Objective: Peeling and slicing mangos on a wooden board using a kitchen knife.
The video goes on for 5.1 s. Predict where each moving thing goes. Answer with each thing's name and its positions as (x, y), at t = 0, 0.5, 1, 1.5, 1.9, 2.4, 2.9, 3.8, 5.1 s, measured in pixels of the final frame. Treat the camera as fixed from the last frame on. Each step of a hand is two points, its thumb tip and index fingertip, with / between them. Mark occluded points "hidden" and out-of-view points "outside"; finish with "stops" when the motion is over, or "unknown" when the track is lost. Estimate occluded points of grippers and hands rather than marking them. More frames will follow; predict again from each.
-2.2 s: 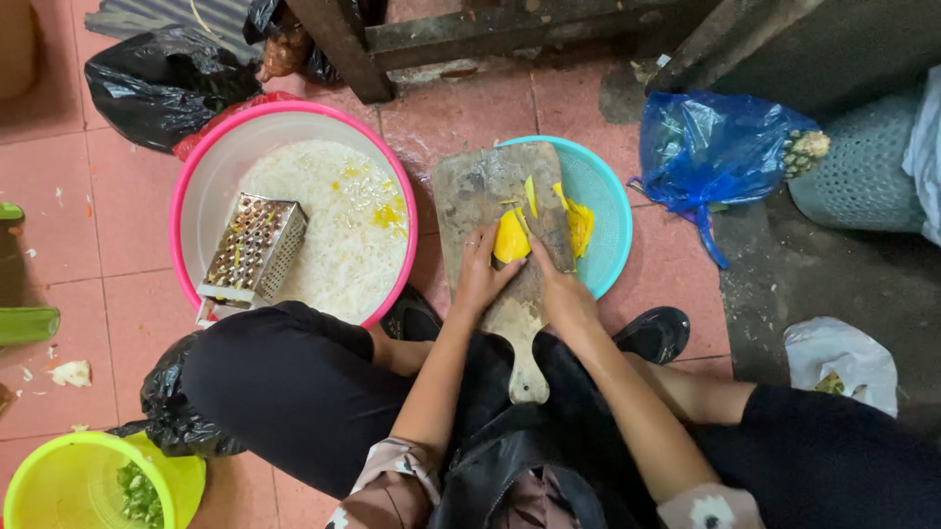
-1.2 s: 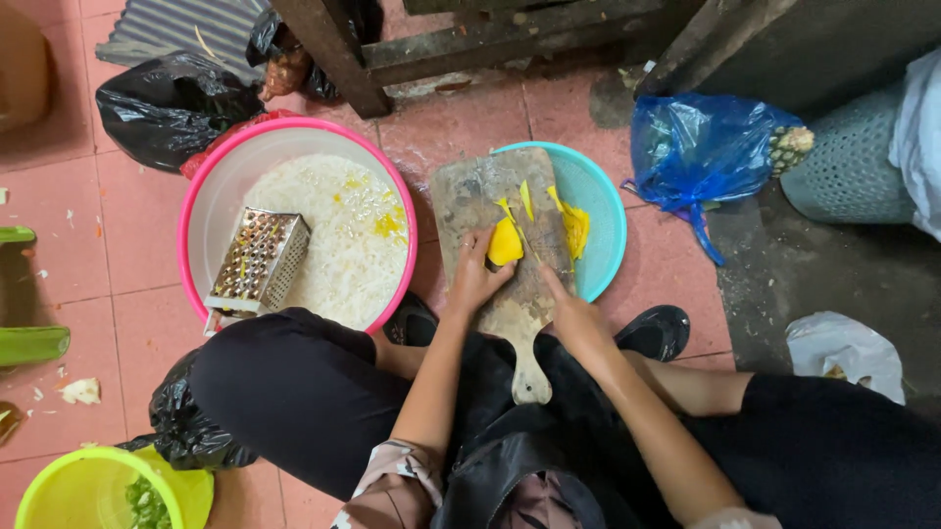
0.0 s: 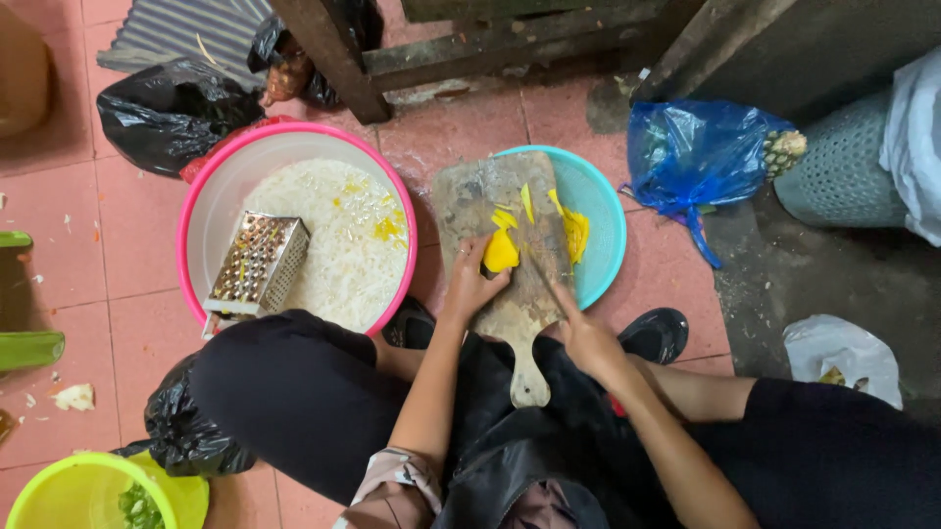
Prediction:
red-handled kitchen knife: (550, 289) (578, 290) (558, 294) (555, 282) (552, 272) (558, 287) (562, 252) (530, 274) (533, 291)
peeled yellow mango piece: (500, 253) (496, 255) hidden hidden hidden (505, 247) (502, 257) (505, 254) (508, 270)
left hand: (509, 270)/(490, 236) (505, 274)/(486, 238) (528, 248)/(522, 244) (536, 248)/(531, 244) (535, 245)/(529, 243) (524, 242)/(513, 232) (510, 285)/(486, 240) (512, 275)/(489, 236) (510, 258)/(494, 242)
right hand: (563, 327)/(557, 283) (576, 314)/(579, 274) (554, 311)/(562, 276) (549, 294)/(558, 256) (553, 291)/(556, 251) (567, 329)/(567, 287) (566, 278)/(557, 236) (544, 317)/(534, 274) (546, 337)/(536, 296)

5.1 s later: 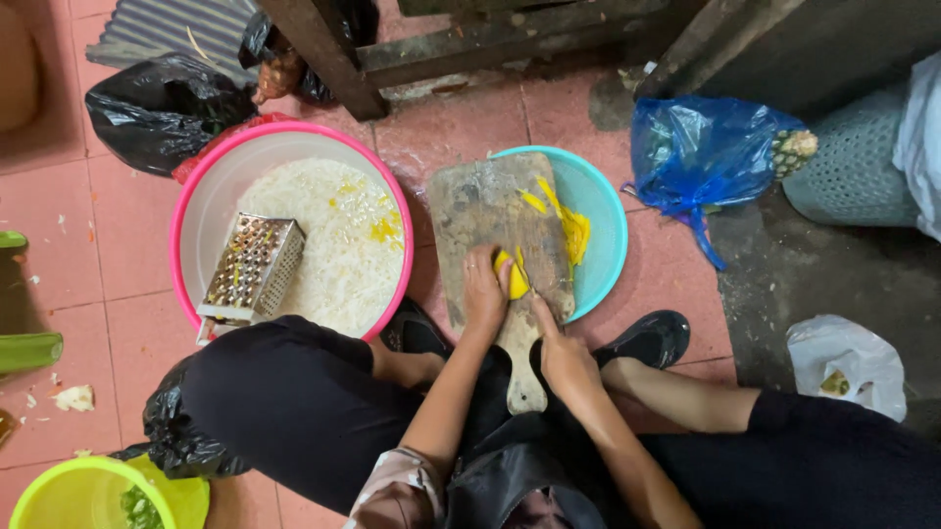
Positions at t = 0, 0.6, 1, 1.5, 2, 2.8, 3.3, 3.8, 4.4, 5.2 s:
red-handled kitchen knife: (535, 295) (565, 285) (565, 281) (522, 263) (521, 268) (515, 266) (529, 293) (531, 304) (530, 283) (540, 293)
peeled yellow mango piece: (510, 275) (516, 282) (491, 256) (498, 251) (495, 251) (491, 252) (508, 282) (499, 272) (498, 255) (497, 253)
left hand: (512, 262)/(496, 247) (525, 299)/(518, 267) (493, 258)/(479, 240) (503, 252)/(483, 233) (503, 250)/(480, 233) (500, 253)/(477, 235) (498, 261)/(477, 252) (508, 286)/(483, 250) (504, 269)/(480, 238) (502, 268)/(478, 237)
right hand: (548, 341)/(538, 301) (559, 315)/(563, 271) (554, 307)/(559, 259) (527, 301)/(519, 260) (532, 309)/(521, 267) (526, 309)/(515, 264) (545, 339)/(532, 295) (545, 345)/(534, 305) (530, 300)/(548, 296) (542, 314)/(554, 312)

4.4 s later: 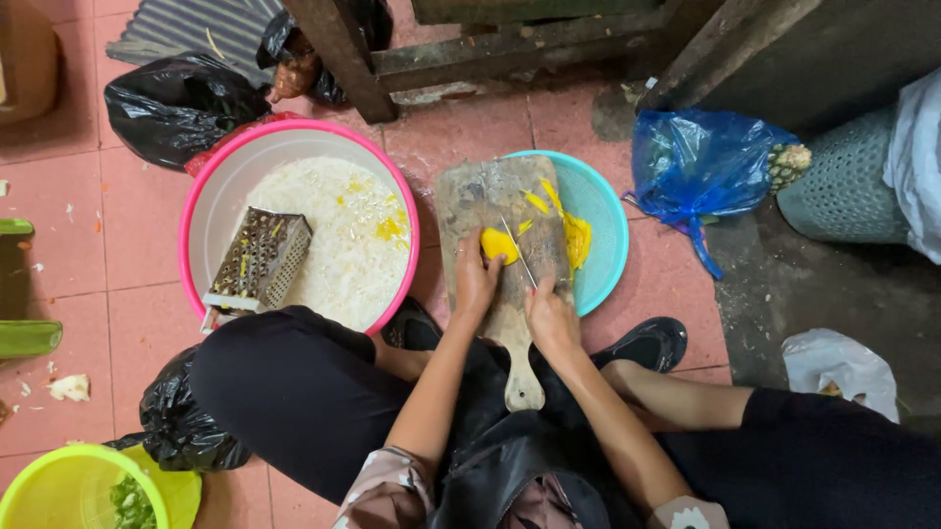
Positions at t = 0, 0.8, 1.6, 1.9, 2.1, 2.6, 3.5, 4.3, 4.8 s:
red-handled kitchen knife: (529, 275) (539, 284) (538, 296) (533, 280) (550, 261) (553, 278) (563, 237) (670, 330) (575, 272)
peeled yellow mango piece: (498, 247) (498, 245) (494, 245) (493, 246) (489, 249) (503, 245) (519, 244) (487, 244) (533, 241)
left hand: (505, 261)/(481, 229) (502, 259)/(480, 228) (501, 259)/(479, 228) (494, 257)/(476, 236) (487, 255)/(474, 240) (520, 261)/(494, 224) (525, 254)/(516, 239) (488, 233)/(482, 227) (501, 216)/(518, 224)
right hand: (529, 291)/(546, 288) (541, 304)/(552, 304) (548, 324)/(561, 315) (537, 297)/(547, 294) (556, 283)/(561, 287) (543, 289)/(558, 264) (566, 241)/(581, 234) (655, 331)/(671, 340) (562, 279)/(559, 263)

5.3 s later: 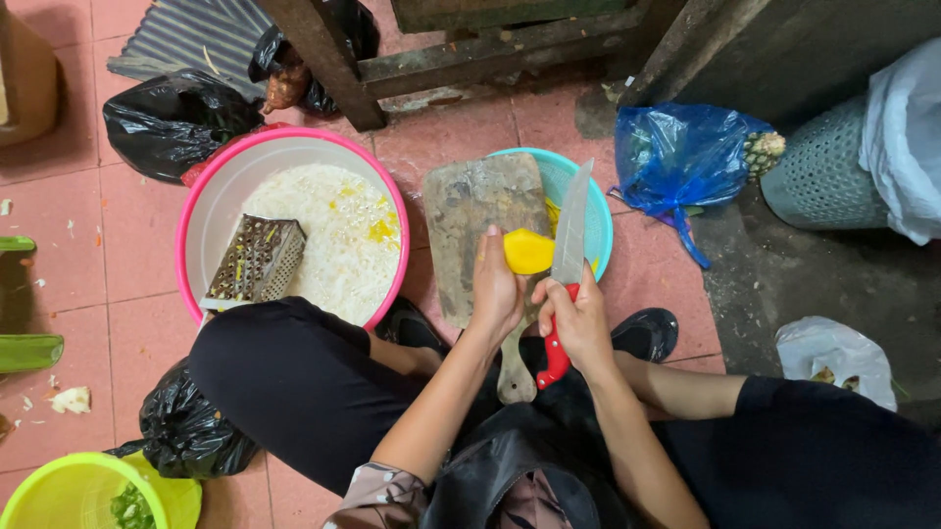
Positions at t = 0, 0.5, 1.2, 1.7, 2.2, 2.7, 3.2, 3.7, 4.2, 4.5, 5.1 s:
red-handled kitchen knife: (566, 272) (566, 275) (564, 278) (555, 275) (544, 273) (550, 281) (523, 246) (543, 274) (544, 274) (514, 263) (518, 240)
peeled yellow mango piece: (528, 251) (537, 257) (542, 265) (532, 270) (528, 272) (543, 261) (532, 258) (522, 261) (516, 268) (514, 270) (502, 236)
left hand: (490, 229)/(510, 240) (504, 233)/(524, 249) (520, 229)/(532, 247) (491, 217)/(529, 247) (483, 215)/(531, 238) (521, 244)/(536, 236) (534, 259)/(527, 237) (518, 254)/(517, 238) (517, 262)/(518, 244) (515, 268)/(517, 263) (502, 230)/(497, 226)
right hand: (553, 282)/(554, 260) (549, 286)/(554, 267) (545, 298)/(551, 258) (538, 306)/(546, 258) (528, 305)/(542, 268) (544, 285)/(565, 253) (543, 295)/(554, 246) (535, 289)/(569, 226) (542, 293)/(541, 247) (533, 292)/(523, 252) (523, 261)/(520, 223)

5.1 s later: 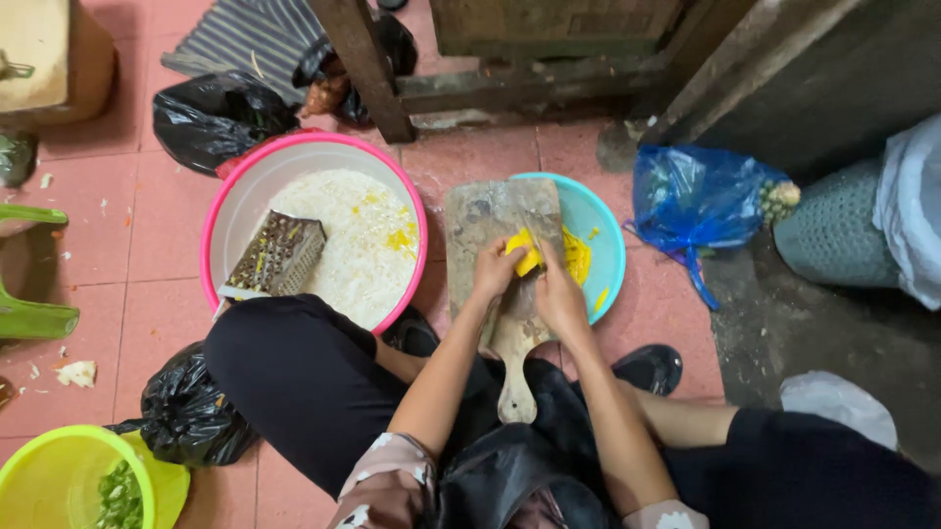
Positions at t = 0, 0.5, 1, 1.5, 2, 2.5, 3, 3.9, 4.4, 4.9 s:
red-handled kitchen knife: (540, 256) (539, 264) (572, 311) (552, 312) (548, 300) (534, 298) (542, 287) (543, 303) (519, 276) (526, 292)
peeled yellow mango piece: (522, 251) (502, 238) (528, 270) (529, 265) (531, 268) (511, 274) (517, 268) (512, 270) stops
small yellow mango chunk: hidden (525, 241) (488, 230) stops
left hand: (523, 245)/(518, 241) (490, 229)/(488, 229) (515, 278)/(509, 252) (524, 268)/(518, 244) (528, 265)/(521, 249) (508, 272)/(497, 257) (515, 268)/(515, 255) (508, 270)/(507, 264) stops
right hand: (542, 277)/(543, 240) (526, 273)/(536, 244) (557, 317)/(588, 292) (548, 334)/(564, 314) (546, 316)/(556, 318) (542, 323)/(549, 324) (553, 331)/(553, 287) (561, 359)/(550, 313) (533, 322)/(520, 277) (545, 339)/(529, 294)

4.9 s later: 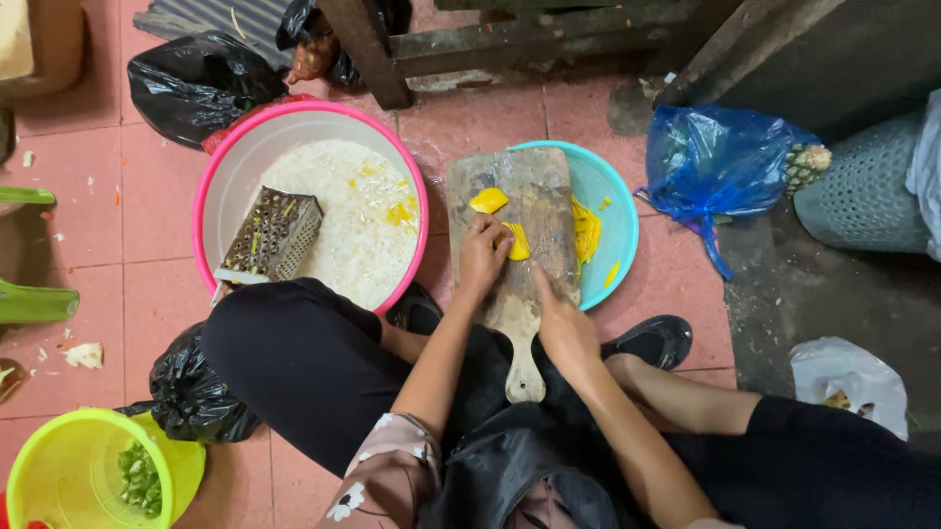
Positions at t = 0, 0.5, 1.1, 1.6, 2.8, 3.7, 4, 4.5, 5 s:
red-handled kitchen knife: (534, 264) (536, 279) (521, 252) (539, 273) (525, 246) (579, 266) (533, 254) (522, 239) (551, 283)
peeled yellow mango piece: (516, 241) (517, 242) (516, 239) (517, 242) (520, 261) (519, 239) (518, 235) (515, 226) (519, 235)
left hand: (512, 242)/(510, 240) (513, 243)/(511, 240) (510, 241)/(509, 238) (510, 243)/(508, 240) (506, 263)/(505, 259) (512, 238)/(506, 235) (512, 234)/(505, 230) stops
right hand: (555, 313)/(537, 266) (562, 337)/(546, 291) (542, 294)/(525, 251) (559, 321)/(542, 273) (539, 295)/(531, 253) (574, 298)/(584, 259) (541, 296)/(538, 256) (544, 285)/(525, 242) (561, 332)/(560, 286)

